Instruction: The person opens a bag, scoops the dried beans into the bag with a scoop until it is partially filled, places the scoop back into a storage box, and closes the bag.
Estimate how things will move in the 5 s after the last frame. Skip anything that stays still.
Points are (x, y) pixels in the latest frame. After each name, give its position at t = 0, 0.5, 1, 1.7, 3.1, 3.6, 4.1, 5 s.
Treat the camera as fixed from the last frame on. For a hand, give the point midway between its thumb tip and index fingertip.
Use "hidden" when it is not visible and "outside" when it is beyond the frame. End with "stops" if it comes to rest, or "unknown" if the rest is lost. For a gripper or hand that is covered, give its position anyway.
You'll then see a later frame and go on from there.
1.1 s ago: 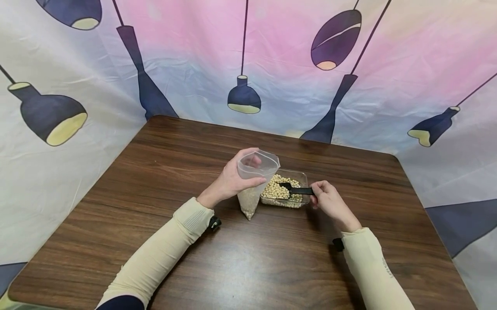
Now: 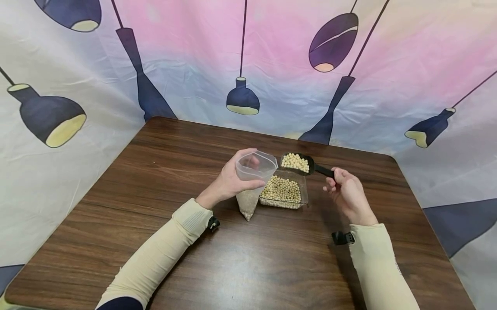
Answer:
black plastic scoop: (306, 165) (309, 140) (305, 143) (295, 145) (300, 143) stops
right hand: (328, 170) (339, 148) (337, 149) (328, 148) (335, 146) stops

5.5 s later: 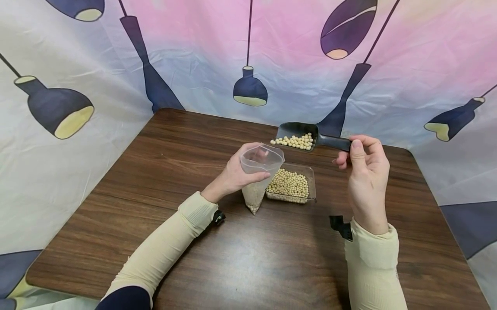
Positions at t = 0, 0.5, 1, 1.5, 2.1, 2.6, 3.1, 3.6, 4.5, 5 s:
black plastic scoop: (310, 138) (310, 138) (311, 138) (312, 139) (313, 139) (308, 142) (329, 160) (309, 173) (295, 177) (289, 176)
right hand: (348, 140) (349, 140) (350, 140) (352, 139) (352, 139) (346, 141) (351, 147) (324, 161) (312, 170) (302, 170)

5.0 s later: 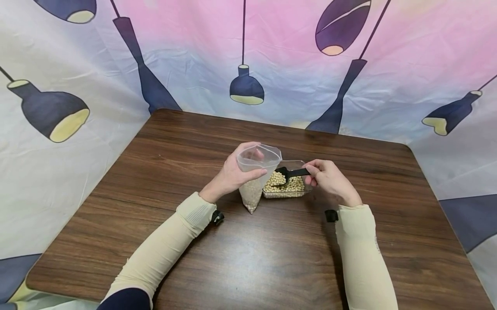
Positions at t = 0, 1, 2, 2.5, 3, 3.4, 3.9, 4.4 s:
black plastic scoop: (287, 175) (296, 170) (307, 140) stops
right hand: (300, 169) (312, 166) (335, 140) (334, 138) stops

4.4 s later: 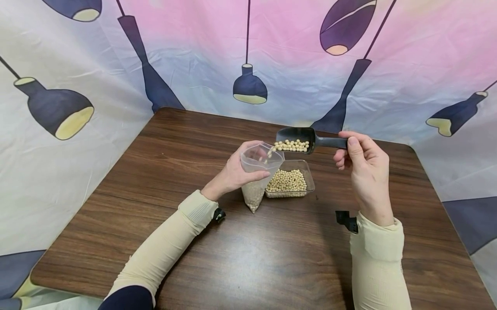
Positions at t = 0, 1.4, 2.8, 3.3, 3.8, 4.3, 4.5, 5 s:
black plastic scoop: (307, 141) (305, 141) (303, 180) (289, 183) (290, 183) (293, 180) (297, 176) (310, 159)
right hand: (340, 136) (338, 137) (317, 170) (304, 178) (305, 177) (311, 176) (314, 175) (329, 162)

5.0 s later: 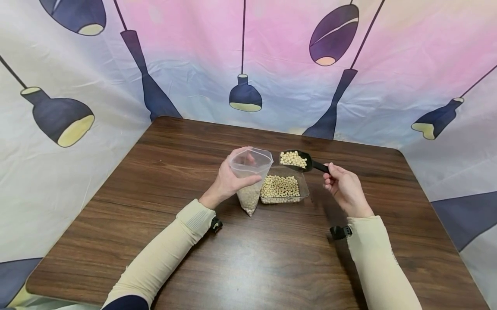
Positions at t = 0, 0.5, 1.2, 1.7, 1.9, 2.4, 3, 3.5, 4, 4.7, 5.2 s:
black plastic scoop: (304, 162) (301, 146) (294, 137) (297, 134) (298, 134) (302, 132) (303, 132) (304, 132) (306, 128) stops
right hand: (321, 164) (326, 146) (321, 135) (325, 130) (327, 129) (332, 127) (334, 125) (334, 124) (337, 121) stops

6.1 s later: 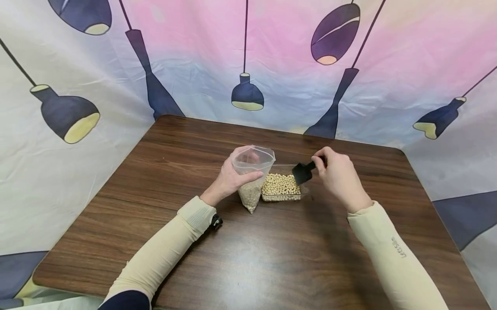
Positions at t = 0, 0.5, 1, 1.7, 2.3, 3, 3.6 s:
black plastic scoop: (306, 171) (296, 172) (285, 180) (285, 182) (298, 162) (293, 141) (292, 140)
right hand: (308, 157) (305, 160) (297, 173) (300, 173) (313, 161) (319, 135) (318, 132)

